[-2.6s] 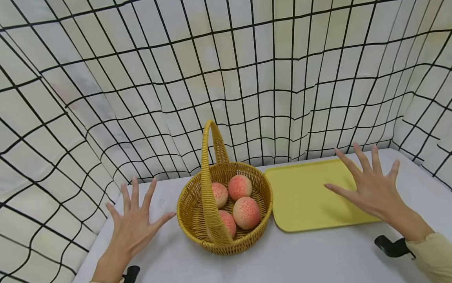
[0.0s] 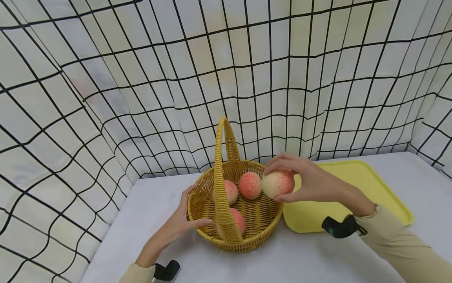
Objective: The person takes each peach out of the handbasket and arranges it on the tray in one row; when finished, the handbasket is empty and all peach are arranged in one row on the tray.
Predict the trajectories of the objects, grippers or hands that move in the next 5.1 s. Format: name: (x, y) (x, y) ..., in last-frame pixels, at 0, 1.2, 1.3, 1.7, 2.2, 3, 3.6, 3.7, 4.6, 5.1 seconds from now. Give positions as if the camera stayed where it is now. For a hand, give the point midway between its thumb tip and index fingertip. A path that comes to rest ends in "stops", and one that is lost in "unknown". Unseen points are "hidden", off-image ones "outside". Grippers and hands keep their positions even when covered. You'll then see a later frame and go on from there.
pink and cream peach: (278, 183) (317, 179) (316, 179) (302, 183) (291, 188) stops
pink and cream peach: (232, 223) (232, 223) (232, 223) (232, 223) (232, 223) (232, 223) (232, 223) (232, 223) (232, 221) (248, 202)
right hand: (261, 188) (299, 178) (298, 180) (285, 184) (273, 189) (279, 176) (226, 205) (221, 211) (216, 226) (232, 204)

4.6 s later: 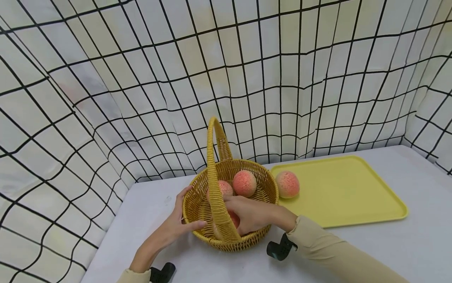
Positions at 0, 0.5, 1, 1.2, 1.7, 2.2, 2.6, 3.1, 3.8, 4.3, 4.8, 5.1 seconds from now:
pink and cream peach: (228, 222) (244, 202) (303, 176) (317, 176) (315, 182) stops
reddish pink peach: (244, 183) (244, 183) (244, 183) (244, 183) (244, 183) (244, 183) (244, 183) (244, 183) (243, 183) (243, 193) (245, 202) (248, 212)
right hand: (212, 227) (228, 205) (288, 177) (302, 175) (300, 181) (298, 181) (300, 180) (268, 170) (228, 183) (229, 194) (231, 208) (233, 215)

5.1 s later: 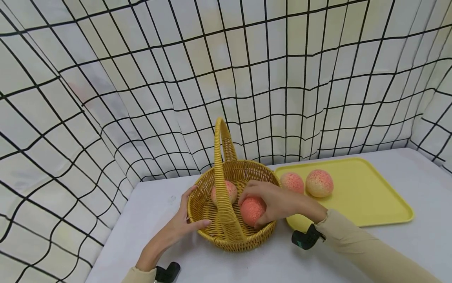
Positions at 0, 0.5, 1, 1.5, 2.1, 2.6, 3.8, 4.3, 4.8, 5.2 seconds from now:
reddish pink peach: (254, 211) (299, 185) (351, 175) (350, 183) stops
pink and cream peach: (225, 193) (225, 193) (225, 193) (225, 193) (225, 193) (225, 193) (225, 193) (223, 196) (223, 202) (240, 183)
right hand: (239, 215) (283, 188) (335, 175) (333, 183) (333, 182) (325, 170) (211, 187) (210, 197) (210, 203) (225, 188)

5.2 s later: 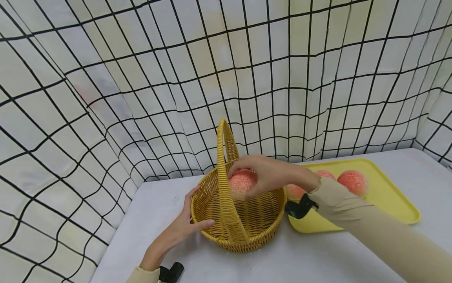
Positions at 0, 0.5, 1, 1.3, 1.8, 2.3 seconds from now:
pink and cream peach: (243, 184) (339, 176) (396, 179) (391, 180) (385, 181) (385, 181)
right hand: (228, 189) (324, 175) (377, 175) (375, 174) (369, 180) (369, 178)

